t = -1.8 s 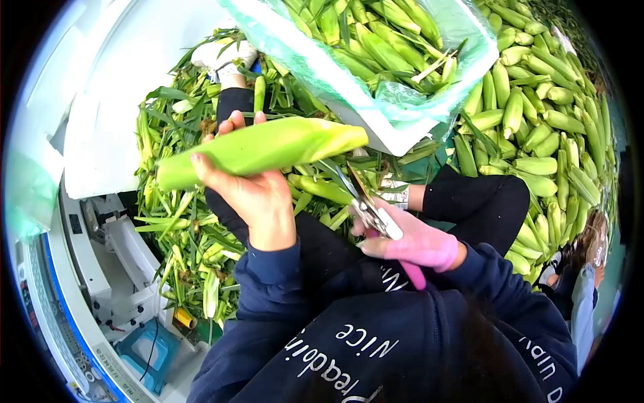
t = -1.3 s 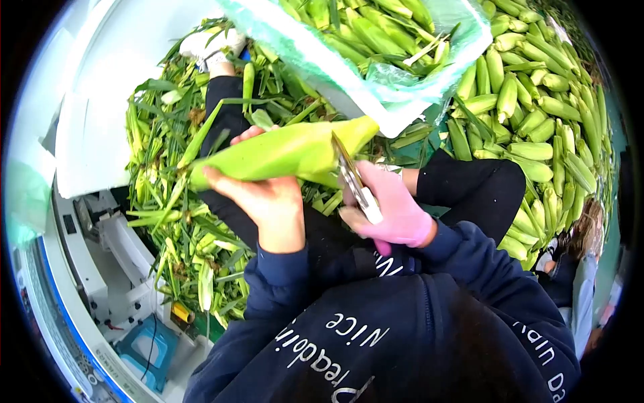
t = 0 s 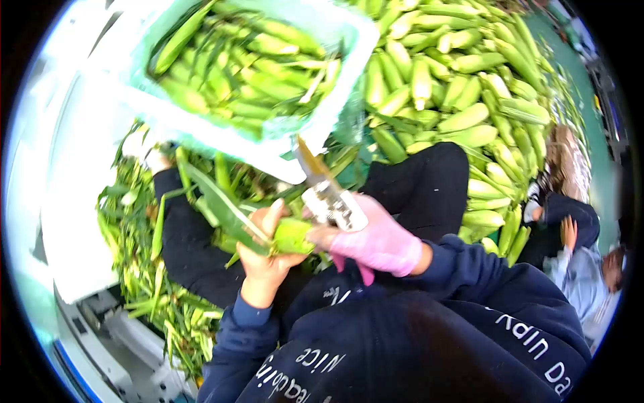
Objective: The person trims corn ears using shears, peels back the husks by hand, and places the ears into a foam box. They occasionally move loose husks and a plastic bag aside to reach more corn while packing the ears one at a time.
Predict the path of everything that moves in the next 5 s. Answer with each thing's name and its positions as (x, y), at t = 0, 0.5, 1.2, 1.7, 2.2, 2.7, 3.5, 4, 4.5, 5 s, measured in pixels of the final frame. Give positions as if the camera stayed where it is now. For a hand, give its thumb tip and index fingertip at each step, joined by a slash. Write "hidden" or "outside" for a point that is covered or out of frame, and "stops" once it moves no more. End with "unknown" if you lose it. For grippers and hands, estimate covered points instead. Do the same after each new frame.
pink-handled pruning shears: (332, 201) (390, 179) (403, 154) (426, 138) (429, 151) (526, 172) (452, 244) (447, 230) (322, 203) (308, 224)
green corn ear: (287, 237) (365, 196) (348, 186) (375, 161) (380, 153) (474, 160) hidden hidden hidden hidden
green corn ear: hidden hidden hidden hidden hidden hidden hidden (256, 46) (249, 231) (256, 253)
left hand: (311, 245)/(281, 202) (227, 204)/(195, 191) (301, 160)/(318, 163) (305, 150)/(323, 152) (324, 159)/(338, 153) (334, 150)/(341, 161) (288, 90)/(291, 88) (264, 41)/(262, 30) (221, 211)/(256, 198) (230, 237)/(276, 224)
right hand: (313, 234)/(309, 215) (379, 199)/(368, 181) (399, 164)/(373, 149) (434, 143)/(431, 145) (438, 142)/(437, 143) (525, 183)/(512, 168) (466, 237)/(439, 235) (460, 239)/(420, 230) (325, 234)/(304, 201) (311, 243)/(312, 221)

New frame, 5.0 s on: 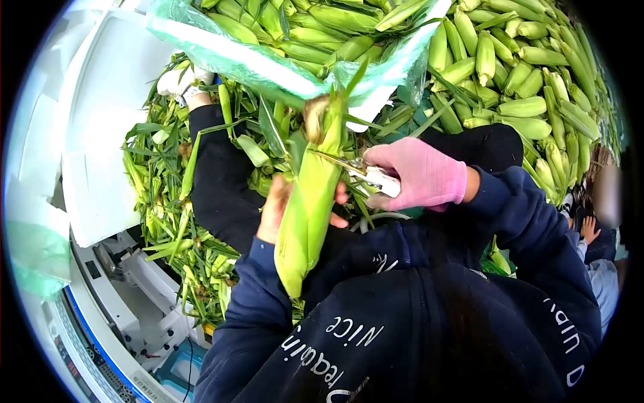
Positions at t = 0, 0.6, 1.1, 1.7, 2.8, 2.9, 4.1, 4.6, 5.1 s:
pink-handled pruning shears: (374, 177) (366, 185) (341, 197) (358, 139) (369, 194) (381, 178) (598, 146) (477, 182) (450, 162)
green corn ear: (310, 201) (249, 168) (267, 126) (280, 145) (234, 242) (276, 225) hidden hidden hidden
green corn ear: hidden hidden hidden hidden hidden hidden hidden outside (279, 182)
left hand: (283, 180)/(336, 172) (187, 182)/(200, 156) (220, 174)/(235, 138) (238, 187)/(259, 151) (259, 257)/(225, 210) (310, 238)/(270, 192) (363, 20)/(364, 7) outside (243, 144)/(280, 140)
right hand: (375, 199)/(378, 175) (356, 215)/(348, 185) (326, 221)/(318, 169) (350, 158)/(355, 110) (365, 218)/(353, 196) (368, 210)/(357, 194) (601, 140)/(595, 127) (466, 191)/(458, 180) (439, 182)/(428, 148)

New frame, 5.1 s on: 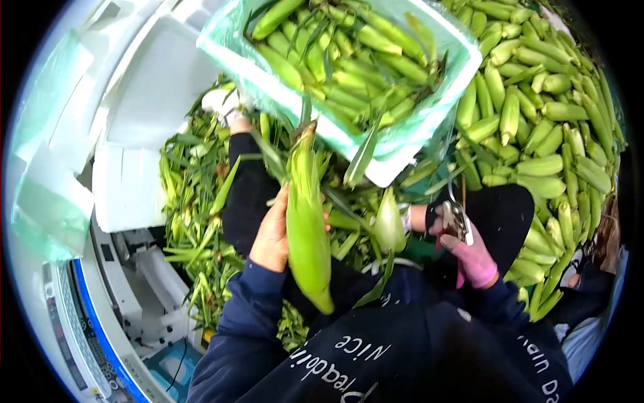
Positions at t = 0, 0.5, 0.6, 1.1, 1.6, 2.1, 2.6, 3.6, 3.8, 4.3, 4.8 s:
pink-handled pruning shears: (458, 224) (404, 241) (402, 241) (395, 258) (425, 246) (352, 255) (354, 232) (337, 231) (377, 252) (438, 226) (442, 230)
green corn ear: (307, 222) (355, 249) (357, 251) (353, 263) (368, 270) (245, 210) (294, 206) (282, 298) (294, 268) (387, 245) (397, 248)
left hand: (281, 183)/(313, 185) (360, 222)/(376, 230) (366, 226)/(386, 230) (353, 259)/(350, 215) (379, 280)/(387, 240) (195, 215)/(194, 197) (243, 224)/(246, 203) (235, 284)/(281, 287) (268, 292)/(285, 254) (401, 273)/(399, 228) (410, 251)/(397, 228)
right hand: (444, 241)/(440, 208) (403, 266)/(391, 217) (408, 257)/(398, 225) (395, 279)/(388, 253) (426, 270)/(414, 245) (345, 285)/(337, 262) (339, 244)/(348, 222) (338, 244)/(330, 220) (376, 260)/(373, 266) (415, 253)/(414, 236) (428, 258)/(418, 236)

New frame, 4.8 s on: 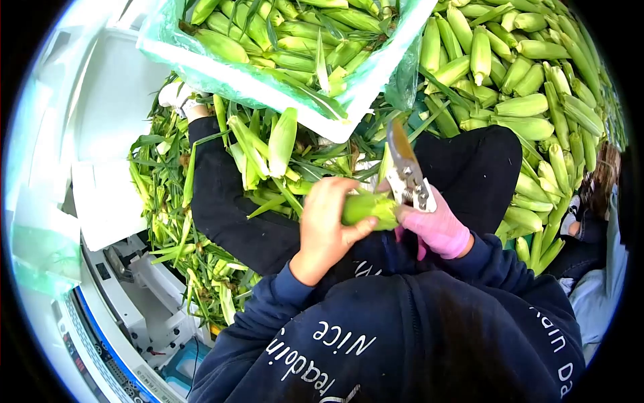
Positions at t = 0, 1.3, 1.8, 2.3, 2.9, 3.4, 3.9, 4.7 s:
pink-handled pruning shears: (410, 183) (518, 168) (433, 205) (437, 193) (442, 159) (340, 120) (336, 210) (353, 176)
green corn ear: (368, 210) hidden (535, 160) stops
green corn ear: hidden hidden hidden hidden (287, 6) (266, 146) (272, 233) (259, 157)
left hand: (375, 212)/(354, 187) (308, 194)/(317, 170) (325, 203)/(335, 191) outside (265, 1)/(292, 6) (279, 177)/(260, 128) (250, 249)/(306, 225) (198, 210)/(182, 208)
right hand: (396, 217)/(383, 193) (505, 180)/(498, 151) (425, 225)/(412, 203) (436, 203)/(419, 199) (434, 173)/(425, 171) (337, 167)/(327, 114) (352, 248)/(321, 203) (327, 203)/(313, 161)

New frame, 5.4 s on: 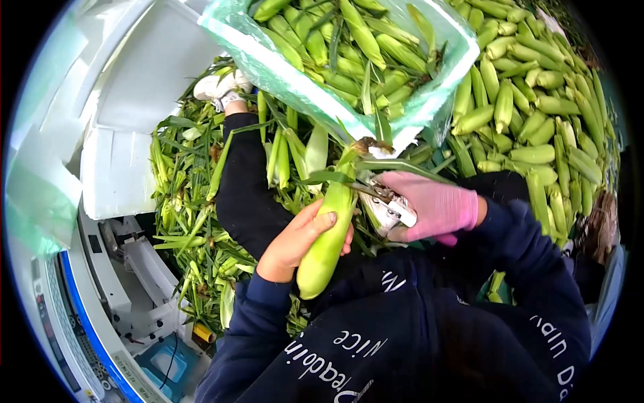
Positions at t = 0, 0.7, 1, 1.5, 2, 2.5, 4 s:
pink-handled pruning shears: (392, 205) (378, 227) (395, 187) (441, 204) (570, 191) (539, 196) (407, 212)
green corn ear: (328, 230) (330, 222) (333, 210) (362, 210) (526, 178) hidden hidden
left hand: (334, 213)/(353, 212) (344, 244)/(336, 209) (355, 229)/(330, 191) (309, 214)/(358, 174) (426, 117)/(430, 83) (323, 108)/(325, 88) (296, 243)/(342, 233)
right hand: (395, 234)/(377, 187) (377, 258)/(365, 235) (375, 214)/(365, 202) (404, 227)/(394, 190) (562, 188)/(564, 172) (532, 194)/(528, 186) (413, 250)/(395, 230)

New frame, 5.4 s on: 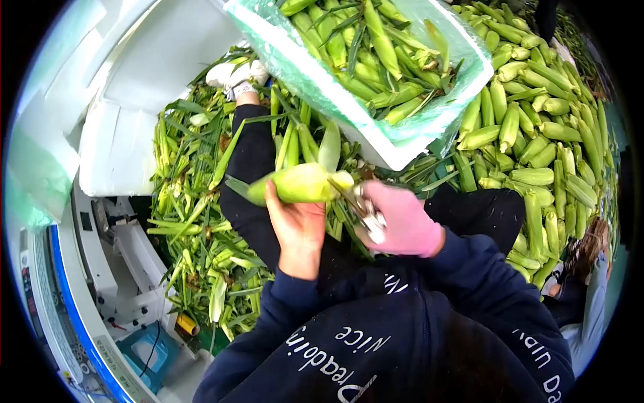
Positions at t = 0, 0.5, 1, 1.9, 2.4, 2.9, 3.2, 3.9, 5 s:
pink-handled pruning shears: (368, 217) (381, 190) (398, 230) (422, 201) (479, 199) (489, 193) (547, 208) (502, 214) (418, 210)
green corn ear: (300, 184) (271, 236) (344, 210) (392, 215) (446, 191) (447, 199) (506, 191) hidden hidden
green corn ear: (382, 42) (382, 42) (382, 42) (382, 42) (382, 42) (382, 42) (382, 42) (382, 35) (374, 192)
left hand: (265, 183)/(291, 166) (245, 234)/(294, 203) (360, 227)/(354, 190) (399, 220)/(383, 180) (409, 218)/(396, 213) (422, 176)/(431, 191) (434, 115)/(432, 136) (394, 46)/(368, 39) (366, 236)/(360, 175)
right hand: (358, 225)/(364, 202) (368, 209)/(365, 174) (400, 259)/(382, 243) (409, 219)/(398, 203) (458, 210)/(459, 189) (479, 200)/(468, 185) (541, 216)/(533, 200) (494, 212)/(490, 203) (411, 223)/(415, 198)

